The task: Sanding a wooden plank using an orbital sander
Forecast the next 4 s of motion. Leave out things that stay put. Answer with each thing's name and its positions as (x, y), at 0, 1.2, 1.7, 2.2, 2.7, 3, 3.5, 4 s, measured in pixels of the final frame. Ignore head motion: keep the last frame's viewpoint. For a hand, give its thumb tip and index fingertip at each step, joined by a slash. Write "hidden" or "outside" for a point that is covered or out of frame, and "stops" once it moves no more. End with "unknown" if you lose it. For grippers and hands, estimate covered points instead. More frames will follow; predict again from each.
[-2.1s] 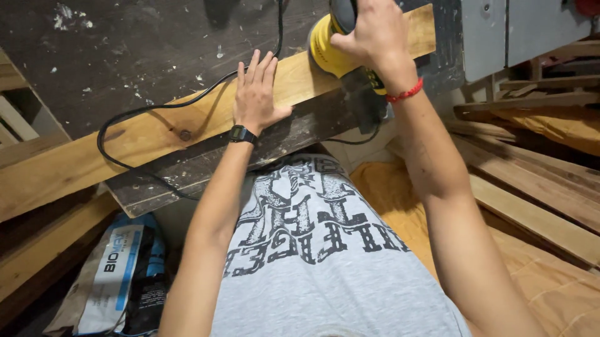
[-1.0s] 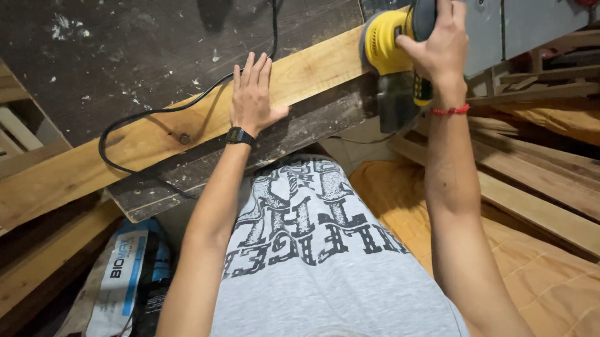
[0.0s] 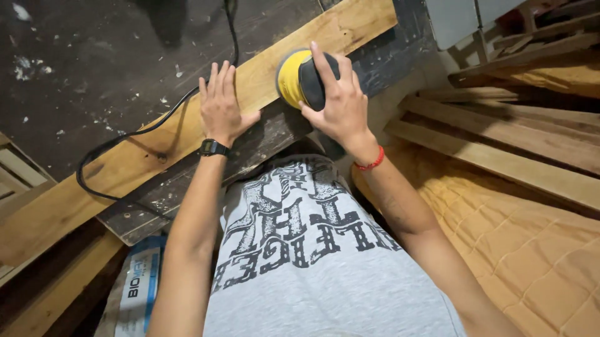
yellow and black orbital sander: (306, 81) (409, 19) (398, 12) outside outside outside outside (372, 0)
right hand: (303, 104)/(314, 46) (419, 11)/outside (410, 2)/outside outside outside outside outside outside

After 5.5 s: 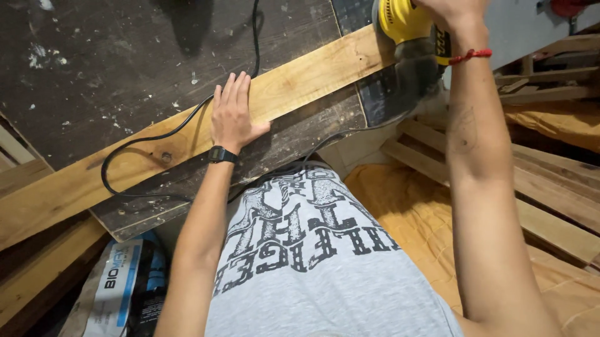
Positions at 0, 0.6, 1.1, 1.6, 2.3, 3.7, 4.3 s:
yellow and black orbital sander: (411, 22) (330, 48) (351, 36) (410, 32) (386, 78) (326, 90) (294, 105)
long light wooden plank: (200, 132) (199, 129) (201, 130) (200, 131) (200, 131) (172, 140) (169, 141)
left hand: (267, 124)/(249, 76) (269, 121)/(248, 75) (269, 121)/(249, 75) (271, 121)/(250, 76) (270, 120)/(249, 75) (227, 144)/(195, 103) (218, 148)/(195, 103)
right hand: (395, 5)/(414, 7) (331, 49)/outside (351, 27)/(374, 12) (422, 13)/(447, 14) (391, 90)/(423, 35) (336, 95)/(343, 36) (305, 113)/(306, 55)

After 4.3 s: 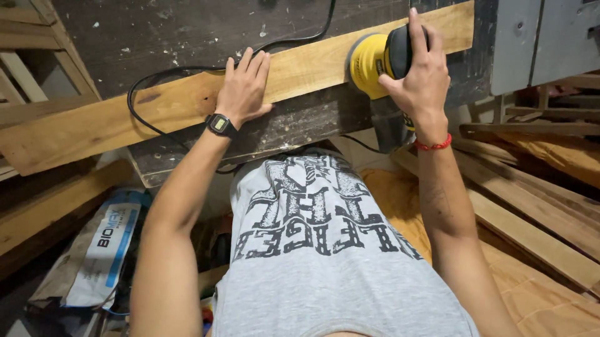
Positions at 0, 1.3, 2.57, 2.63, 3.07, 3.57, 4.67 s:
yellow and black orbital sander: (381, 66) (340, 55) (322, 25) (326, 25) (379, 18) (444, 15) (309, 37)
long light wooden plank: (230, 89) (220, 72) (224, 60) (224, 60) (229, 61) (228, 59) (223, 64)
left hand: (273, 107)/(266, 55) (269, 79)/(249, 59) (259, 60)/(256, 43) (259, 60)/(255, 44) (265, 62)/(255, 45) (265, 57)/(255, 45) (262, 55)/(255, 42)
right hand: (387, 77)/(414, 12) (346, 68)/outside (314, 50)/outside (317, 50)/outside (379, 39)/outside outside (301, 58)/outside

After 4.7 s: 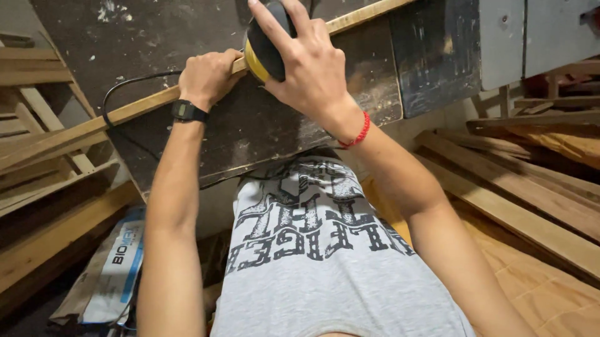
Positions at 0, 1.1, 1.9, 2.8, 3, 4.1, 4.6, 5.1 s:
yellow and black orbital sander: (272, 49) (357, 30) (321, 27) (445, 16) (470, 14) hidden hidden (456, 24)
long light wooden plank: (208, 81) (208, 80) (212, 84) (241, 84) (244, 84) (255, 89) (264, 86) (252, 84)
left hand: (244, 69)/(237, 57) (244, 68)/(238, 58) (240, 75)/(238, 66) (237, 89)/(237, 77) (238, 92)/(239, 78) (247, 90)/(246, 82) (254, 81)/(254, 85) (243, 81)/(239, 86)
right hand: (269, 69)/(255, 3) (358, 29)/outside (326, 49)/outside unknown

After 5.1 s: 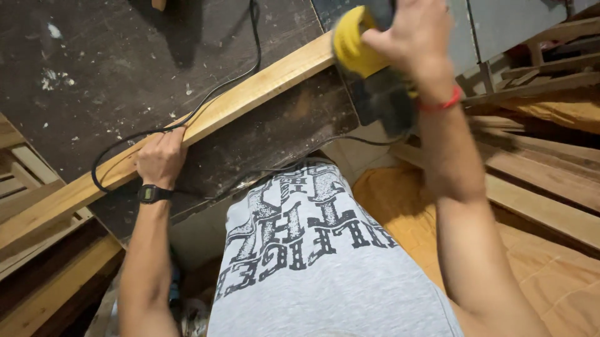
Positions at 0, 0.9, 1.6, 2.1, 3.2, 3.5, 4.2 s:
yellow and black orbital sander: (369, 43) hidden (338, 13) outside outside (322, 13) outside
long light wooden plank: (193, 129) (185, 121) (181, 118) (182, 117) (183, 124) (184, 119) (185, 124)
left hand: (182, 128)/(181, 134) (189, 130)/(177, 116) (183, 125)/(171, 115) (182, 127)/(168, 117) (191, 131)/(167, 122) (192, 131)/(176, 118) (196, 129)/(178, 117)

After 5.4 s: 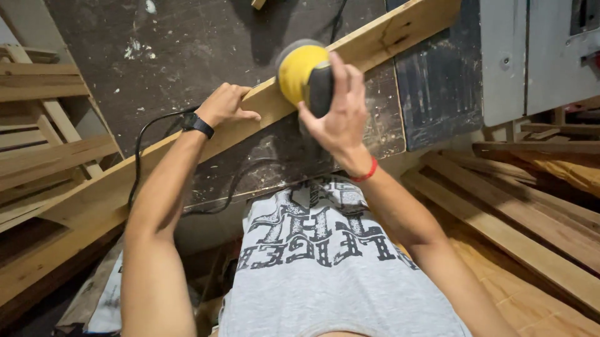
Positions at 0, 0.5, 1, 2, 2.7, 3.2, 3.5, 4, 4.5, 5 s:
yellow and black orbital sander: (307, 79) (344, 58) (282, 85) (289, 98) (343, 112) (336, 118) (400, 87) (428, 132) (378, 131) (375, 111)
long light wooden plank: (234, 122) (237, 123) (232, 129) (231, 126) (243, 134) (252, 131) (253, 128) (247, 137) (243, 132) (237, 135)
left hand: (260, 119)/(247, 104) (259, 122)/(253, 107) (256, 126)/(245, 114) (250, 121)/(242, 112) (251, 125)/(260, 122) (263, 130)/(257, 129) (265, 130)/(256, 116) (261, 143)/(253, 124) (262, 139)/(251, 110) (262, 153)/(245, 107)
right hand: (305, 102)/(336, 56) (346, 65)/(384, 18) (283, 112)/(293, 53) (294, 121)/(299, 60) (347, 131)/(365, 68) (330, 142)/(345, 85) (399, 103)/(441, 46) (432, 140)/(475, 94) (387, 143)/(398, 96) (384, 126)/(377, 77)

